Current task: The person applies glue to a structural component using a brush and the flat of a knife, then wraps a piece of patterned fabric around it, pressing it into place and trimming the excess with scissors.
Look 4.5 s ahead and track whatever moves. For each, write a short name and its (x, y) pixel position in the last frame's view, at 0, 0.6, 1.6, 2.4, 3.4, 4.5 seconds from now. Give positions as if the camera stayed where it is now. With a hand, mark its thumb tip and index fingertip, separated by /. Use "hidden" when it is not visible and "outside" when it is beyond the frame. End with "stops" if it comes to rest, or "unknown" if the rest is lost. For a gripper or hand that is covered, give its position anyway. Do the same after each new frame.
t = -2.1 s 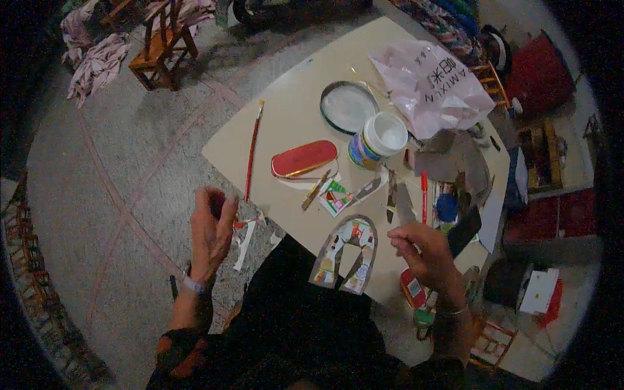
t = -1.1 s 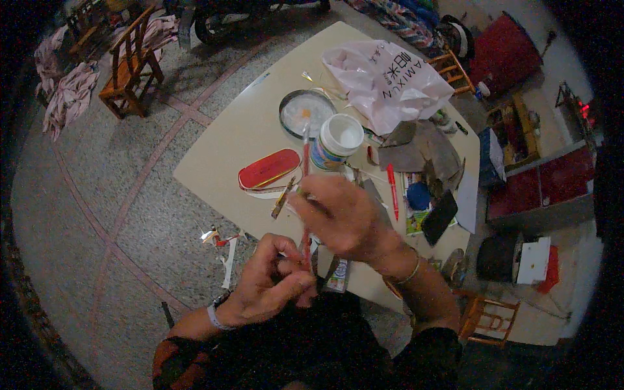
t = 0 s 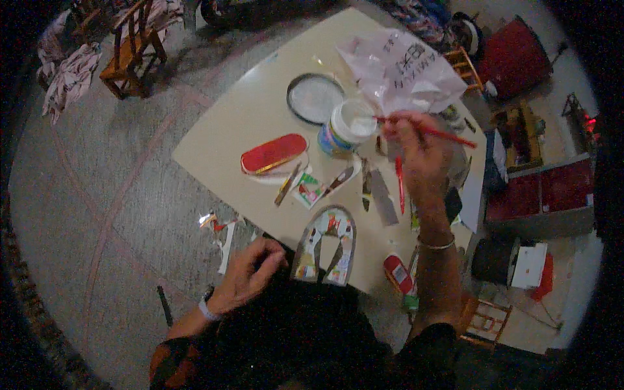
red-handled glue brush: (421, 129) (410, 210) (394, 207) (403, 241) (450, 201) (421, 125)
U-shaped fabric shoe upper with printed paper lining: (327, 242) (329, 242) (332, 241) (335, 243) (346, 235) (346, 235)
left hand: (279, 255)/(280, 252) (291, 271)/(302, 258) (314, 271)/(320, 247) (330, 250)/(338, 222) (340, 244)/(345, 217) (343, 246)/(345, 218)
right hand: (406, 121)/(399, 117) (407, 209)/(400, 203) (382, 202)/(376, 198) (388, 236)/(387, 227) (449, 198)/(444, 185) (426, 122)/(417, 121)

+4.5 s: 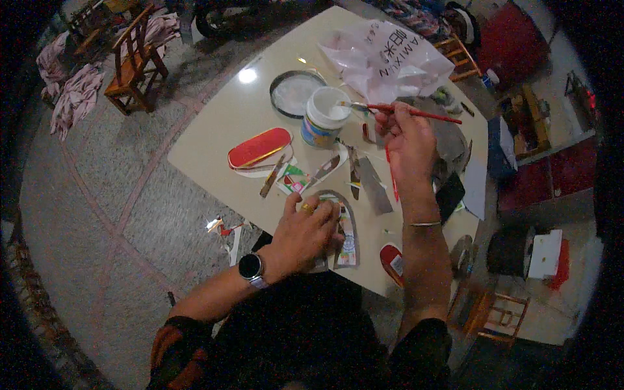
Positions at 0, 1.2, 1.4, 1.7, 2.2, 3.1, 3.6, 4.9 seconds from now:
red-handled glue brush: (402, 110) (408, 192) (399, 196) (407, 233) (403, 284) (383, 194) (419, 195) (376, 199)
left hand: (335, 238)/(335, 210) (333, 234)/(337, 208) (329, 234)/(337, 207) (330, 234)/(337, 205) (331, 232)/(337, 206) (332, 235)/(333, 213) (332, 235)/(334, 210) (236, 195)/(240, 186)
right hand: (404, 105)/(394, 105) (389, 192)/(381, 191) (378, 196)/(372, 193) (388, 231)/(383, 228) (386, 278)/(381, 277) (362, 195)/(355, 191) (405, 192)/(400, 185) (389, 200)/(382, 178)

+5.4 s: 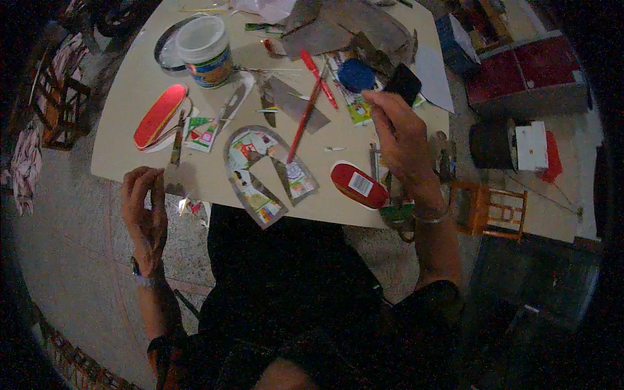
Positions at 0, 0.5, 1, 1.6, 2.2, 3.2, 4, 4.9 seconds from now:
U-shaped fabric shoe upper with printed paper lining: (265, 168) (265, 168) (265, 168) (265, 168) (265, 168) (264, 164) (246, 189) (252, 213)
red cardboard sole with barcode: (359, 184) (357, 184) (356, 188) (353, 195) (316, 212) (326, 242) (303, 201) (332, 243)
left hand: (158, 181)/(159, 172) (178, 195)/(180, 187) (184, 237)/(184, 232) (224, 256)/(226, 252) (269, 254)/(281, 243) (268, 213)/(275, 208) (248, 237)/(253, 225) (240, 244)/(253, 222)
right hand: (378, 117)/(368, 96) (351, 196)/(363, 163) (342, 219)/(347, 190) (360, 204)/(357, 196) (334, 224)/(332, 219) (336, 235)/(336, 228) (307, 186)/(313, 181) (337, 233)/(339, 230)

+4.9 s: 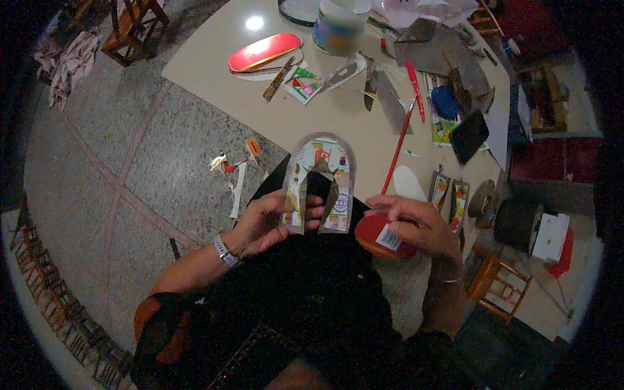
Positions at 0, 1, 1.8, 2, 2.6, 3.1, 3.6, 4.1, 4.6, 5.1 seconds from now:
U-shaped fabric shoe upper with printed paper lining: (321, 179) (333, 201) (320, 192) (315, 189) (311, 185) (311, 187) (309, 189) (340, 169) stops
red cardboard sole with barcode: (386, 236) (395, 237) (336, 214) (336, 213) (335, 209) stops
left hand: (292, 207)/(309, 192) (325, 197)/(335, 181) (318, 201)/(334, 167) (309, 199)/(331, 165) (300, 149)/(334, 166) (301, 147)/(332, 162) (306, 155)/(332, 169) (313, 163)/(328, 173) (303, 158)/(322, 171) (314, 150)/(325, 172)
right hand: (391, 229)/(393, 227) (406, 228)/(407, 225) (347, 208)/(343, 196) (347, 205)/(345, 194) (345, 203)/(342, 191) stops

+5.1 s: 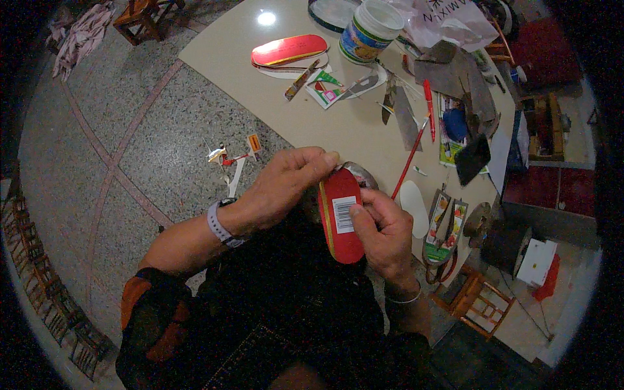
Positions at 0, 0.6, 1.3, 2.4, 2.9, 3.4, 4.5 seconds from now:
U-shaped fabric shoe upper with printed paper lining: (358, 176) (360, 179) (350, 187) (317, 200) (313, 201) (311, 202) (269, 212)
red cardboard sole with barcode: (342, 214) (342, 216) (328, 219) (298, 236) stops
left hand: (334, 156)/(340, 179) (333, 173)/(335, 181) (325, 169)/(323, 175) (294, 189)/(293, 196) stops
right hand: (353, 208)/(352, 195) (354, 209)/(351, 192) (339, 222)/(335, 207) (325, 214)/(327, 191) (311, 222)/(312, 197) (311, 222)/(310, 198) (311, 230)/(307, 206)

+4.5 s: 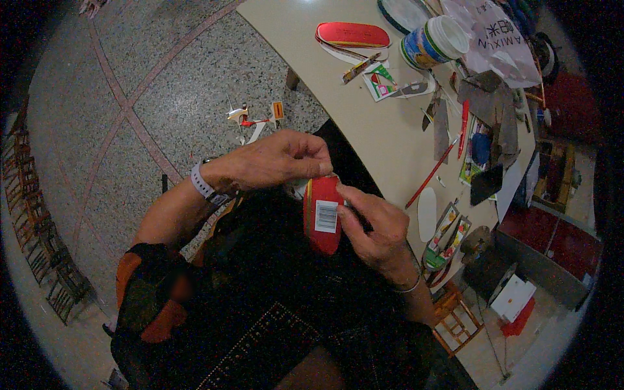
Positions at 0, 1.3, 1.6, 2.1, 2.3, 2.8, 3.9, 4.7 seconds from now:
U-shaped fabric shoe upper with printed paper lining: (302, 186) (321, 174) (336, 158) (342, 159) (343, 158) (358, 150) (361, 141) (363, 137)
red cardboard sole with barcode: (324, 214) (339, 208) (348, 200) (348, 203) (350, 200) (356, 195) (350, 184) (353, 181)
left hand: (328, 169)/(323, 176) (310, 155)/(310, 157) (339, 194)/(328, 205) (340, 196)/(326, 204) (340, 191)/(323, 196) (340, 150)/(352, 137) (333, 151)/(342, 144) (332, 148)/(343, 142)
right hand: (339, 212)/(343, 189) (354, 205)/(357, 189) (363, 204)/(371, 187) (380, 180)/(380, 176) (377, 181)/(380, 178) (383, 164)/(385, 169) (377, 151)/(379, 156) (378, 147)/(380, 152)

